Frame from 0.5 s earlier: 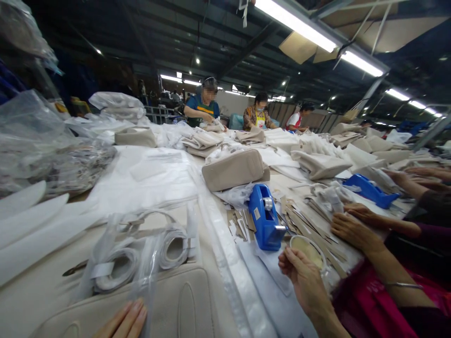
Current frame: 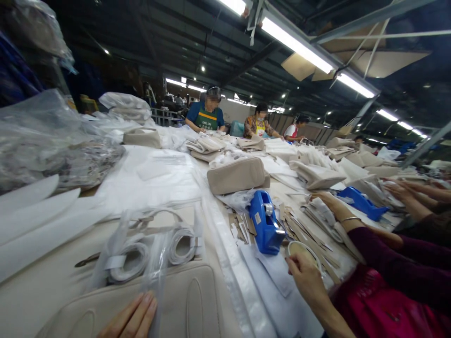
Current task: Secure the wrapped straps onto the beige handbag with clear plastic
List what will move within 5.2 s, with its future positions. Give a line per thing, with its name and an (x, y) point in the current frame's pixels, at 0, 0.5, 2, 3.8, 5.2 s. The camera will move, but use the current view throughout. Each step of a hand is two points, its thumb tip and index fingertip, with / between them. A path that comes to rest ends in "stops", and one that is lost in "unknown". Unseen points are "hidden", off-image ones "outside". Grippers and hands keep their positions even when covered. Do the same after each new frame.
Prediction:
hang tag with white string loop: hidden hidden hidden (301, 216) (319, 231)
right hand: (285, 257)/(289, 267) (195, 314)/outside outside (299, 221)/(294, 221) (329, 214)/(321, 220)

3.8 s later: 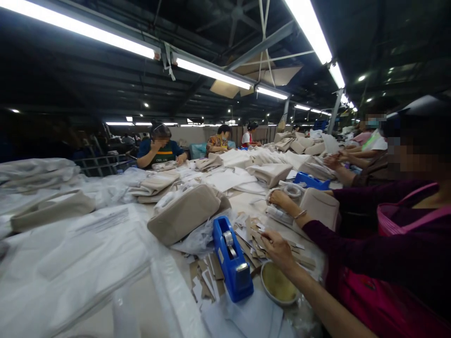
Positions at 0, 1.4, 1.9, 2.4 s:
hang tag with white string loop: (262, 232) (251, 278) outside hidden
right hand: (262, 238)/(259, 240) (253, 252)/(252, 259) outside outside

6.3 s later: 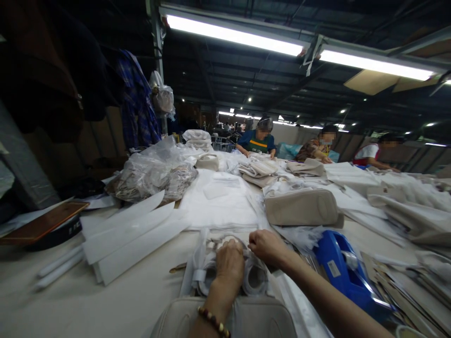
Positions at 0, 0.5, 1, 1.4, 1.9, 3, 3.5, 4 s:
hang tag with white string loop: hidden hidden (238, 245) (243, 266) (248, 258) (245, 256) (244, 267) (242, 280)
left hand: (235, 250)/(240, 251) (236, 250)/(235, 251) (234, 248)/(237, 254) (235, 245)/(238, 252) (234, 240)/(235, 248) (231, 266)/(240, 260) (226, 265)/(235, 275) (227, 296)/(240, 292)
right hand: (250, 245)/(253, 248) (246, 239)/(253, 245) (243, 238)/(252, 246) (245, 249)/(248, 246) (244, 255)/(246, 244) (239, 251)/(241, 241) (251, 244)/(247, 238) (251, 254)/(238, 249)

